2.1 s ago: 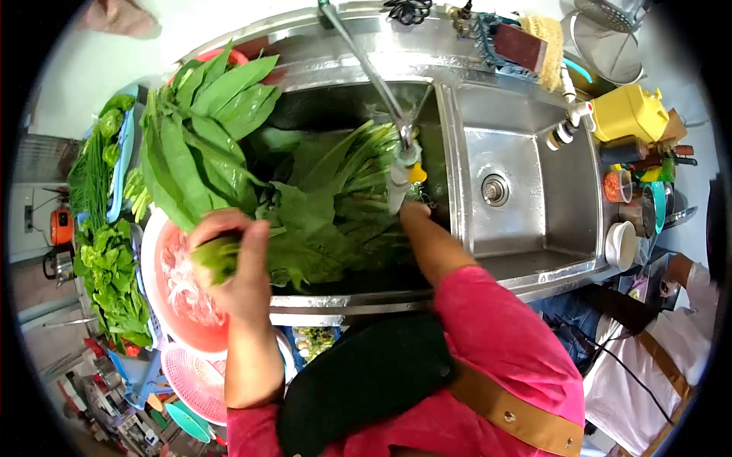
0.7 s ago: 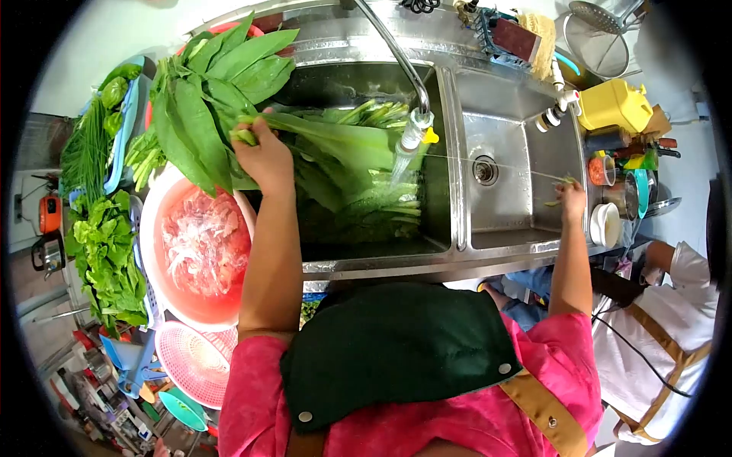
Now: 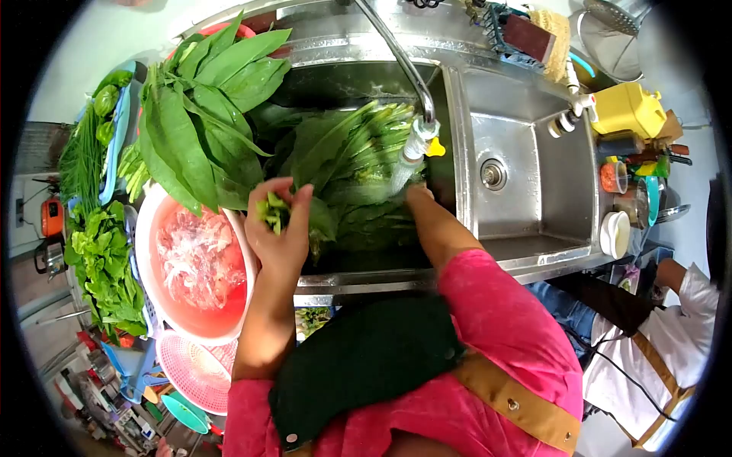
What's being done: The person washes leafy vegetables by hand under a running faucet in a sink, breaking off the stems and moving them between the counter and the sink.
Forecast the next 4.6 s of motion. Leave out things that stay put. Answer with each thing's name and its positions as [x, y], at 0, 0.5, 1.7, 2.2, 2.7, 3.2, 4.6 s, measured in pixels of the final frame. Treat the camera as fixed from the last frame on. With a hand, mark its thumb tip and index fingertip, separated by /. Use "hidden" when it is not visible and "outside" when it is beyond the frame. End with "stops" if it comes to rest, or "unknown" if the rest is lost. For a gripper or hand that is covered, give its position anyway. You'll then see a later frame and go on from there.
bunch of long leafy greens: [300, 217] [384, 205] [274, 199] [331, 225] [393, 214] [286, 184] [396, 225]
small stem and leaf scraps: [515, 211] [426, 219] hidden hidden [422, 209] hidden [433, 222]
left hand: [307, 190]/[290, 183] [384, 194]/[381, 181] [244, 167]/[237, 166] [328, 202]/[317, 194] [396, 200]/[386, 185] [273, 158]/[255, 154] [389, 204]/[381, 194]
right hand: [411, 196]/[408, 187] [416, 185]/[417, 187] [567, 175]/[568, 172] [396, 191]/[401, 186] [403, 177]/[399, 180] [404, 205]/[408, 203] [411, 183]/[411, 187]

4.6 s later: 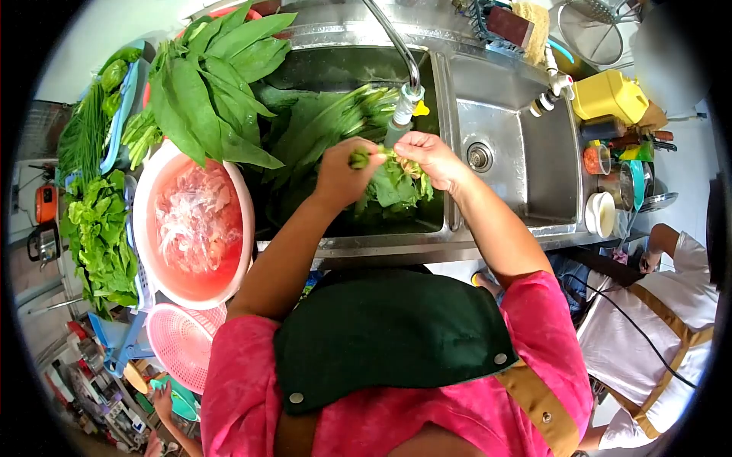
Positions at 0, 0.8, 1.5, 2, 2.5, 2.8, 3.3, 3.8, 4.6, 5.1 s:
bunch of long leafy greens: [387, 181] [296, 176] [388, 188] [373, 203] [271, 216] [267, 236] [238, 314] [261, 331] [369, 163] [402, 143]
small stem and leaf scraps: [421, 181] hidden hidden [406, 193] [428, 139] [411, 191] [340, 379] hidden hidden hidden
left hand: [380, 158]/[373, 150] [286, 144]/[257, 140] [378, 184]/[374, 171] [358, 188]/[348, 181] [179, 194]/[176, 184] [149, 221]/[154, 198] [122, 259]/[131, 231] [148, 306]/[153, 269] [392, 119]/[384, 110] [374, 168]/[358, 156]
right hand: [400, 145]/[400, 149] [401, 186]/[400, 182] [421, 151]/[428, 147] [365, 163]/[365, 170] [442, 136]/[446, 132] [540, 143]/[546, 143] [338, 383]/[340, 380] [284, 372]/[285, 370] [376, 135]/[383, 120] [410, 108]/[410, 104]

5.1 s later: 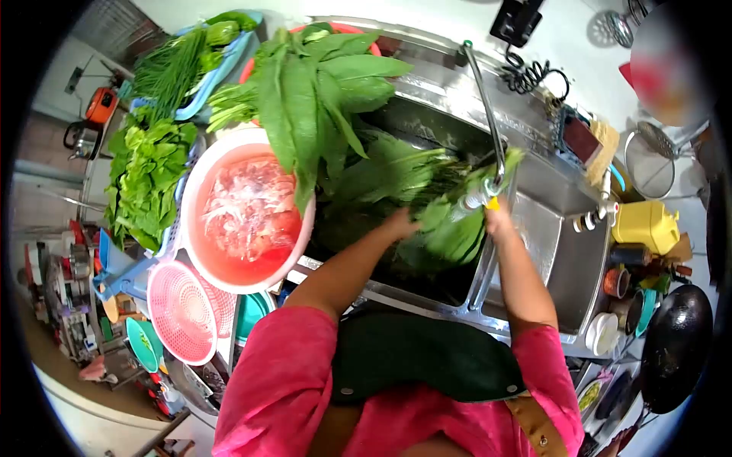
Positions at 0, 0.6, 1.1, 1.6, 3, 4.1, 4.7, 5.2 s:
bunch of long leafy greens: [455, 217] [430, 131] [318, 64] [310, 86] stops
bunch of long leafy greens: hidden hidden hidden hidden [438, 231] [372, 180] [439, 239] [427, 226]
left hand: [425, 231]/[413, 214] [426, 81]/[415, 72] [236, 65]/[240, 68] [288, 41]/[258, 37] [443, 220]/[443, 213] [376, 172]/[366, 146] [437, 235]/[433, 225] [427, 215]/[423, 216]
right hand: [475, 191]/[476, 186] [439, 216]/[444, 208] [444, 220]/[446, 217] [433, 235]/[438, 237] [456, 207]/[455, 212] [435, 204]/[439, 199] [456, 232]/[455, 232] [444, 210]/[442, 207]

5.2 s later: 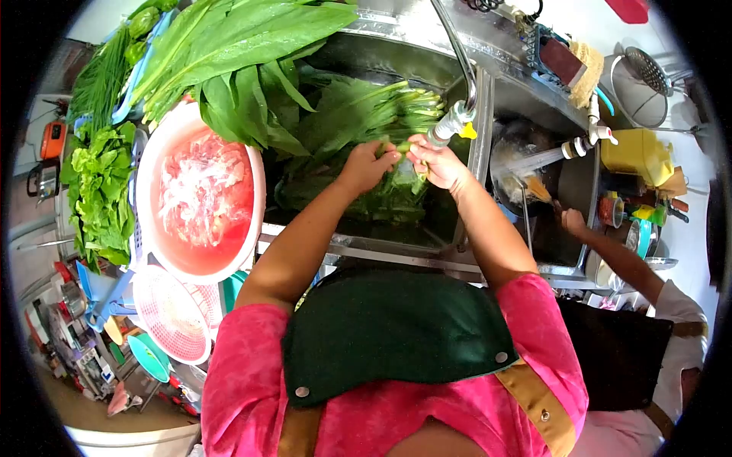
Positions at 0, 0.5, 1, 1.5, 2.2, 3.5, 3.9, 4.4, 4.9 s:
bunch of long leafy greens: [397, 166] [373, 145] [385, 189] [324, 184] [407, 169] [397, 176] [408, 159] [383, 166] [276, 156]
left hand: [395, 154]/[391, 156] [359, 134]/[352, 127] [364, 180]/[366, 169] [326, 177]/[311, 165] [398, 176]/[391, 170] [381, 173]/[369, 154] [398, 161]/[395, 148] [386, 153]/[380, 142] [307, 137]/[269, 118]
right hand: [413, 146]/[410, 142] [438, 121]/[433, 123] [404, 182]/[405, 176] [401, 148]/[404, 143] [436, 152]/[440, 141] [415, 171]/[414, 161] [423, 149]/[425, 150] [427, 152]/[428, 154] [414, 185]/[419, 187]

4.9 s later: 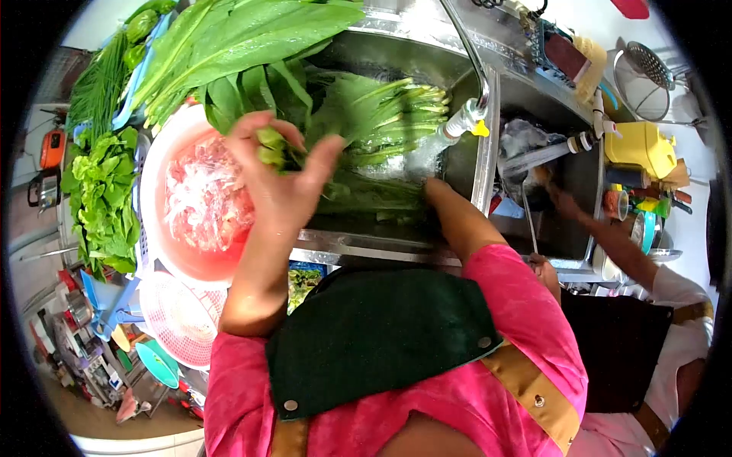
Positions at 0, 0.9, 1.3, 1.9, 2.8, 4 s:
bunch of long leafy greens: [292, 158] [408, 174] [349, 115] [357, 182] [419, 194] [341, 174]
left hand: [323, 137]/[284, 118] [428, 154]/[422, 149] [336, 87]/[326, 84] [349, 138]/[345, 125] [419, 147]/[413, 138] [350, 157]/[342, 147]
right hand: [422, 183]/[427, 185] [434, 145]/[436, 136] [436, 195]/[434, 189] [431, 143]/[429, 141] [422, 159]/[427, 156] [427, 196]/[429, 194]

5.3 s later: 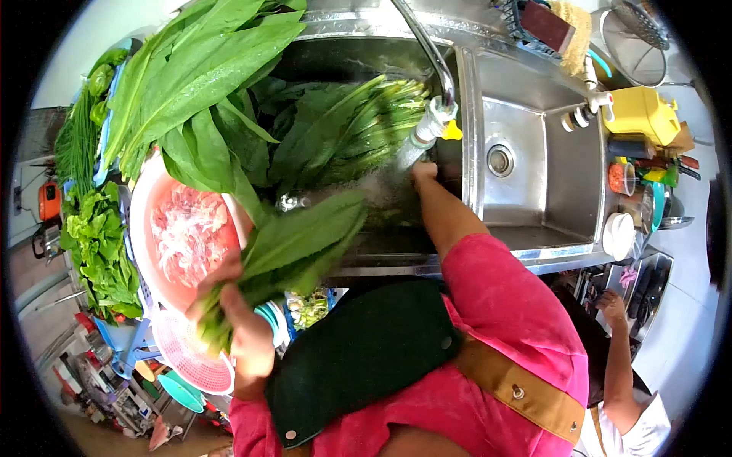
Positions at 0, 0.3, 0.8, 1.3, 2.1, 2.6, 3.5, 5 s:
bunch of long leafy greens: [286, 251] [299, 258] [409, 223] [312, 204] [346, 197] [412, 198] [356, 178] [279, 152]
left hand: [228, 283]/[229, 272] [286, 254]/[269, 242] [410, 223]/[404, 208] [285, 183]/[277, 172] [346, 186]/[339, 173] [409, 184]/[399, 161] [331, 148]/[325, 142] [154, 61]/[169, 69]
right hand: [403, 168]/[410, 168] [387, 141]/[392, 137] [434, 219]/[424, 210] [405, 192]/[406, 182] [387, 163]/[394, 153] [420, 172]/[428, 161] [418, 160]/[415, 161] [394, 172]/[386, 163]

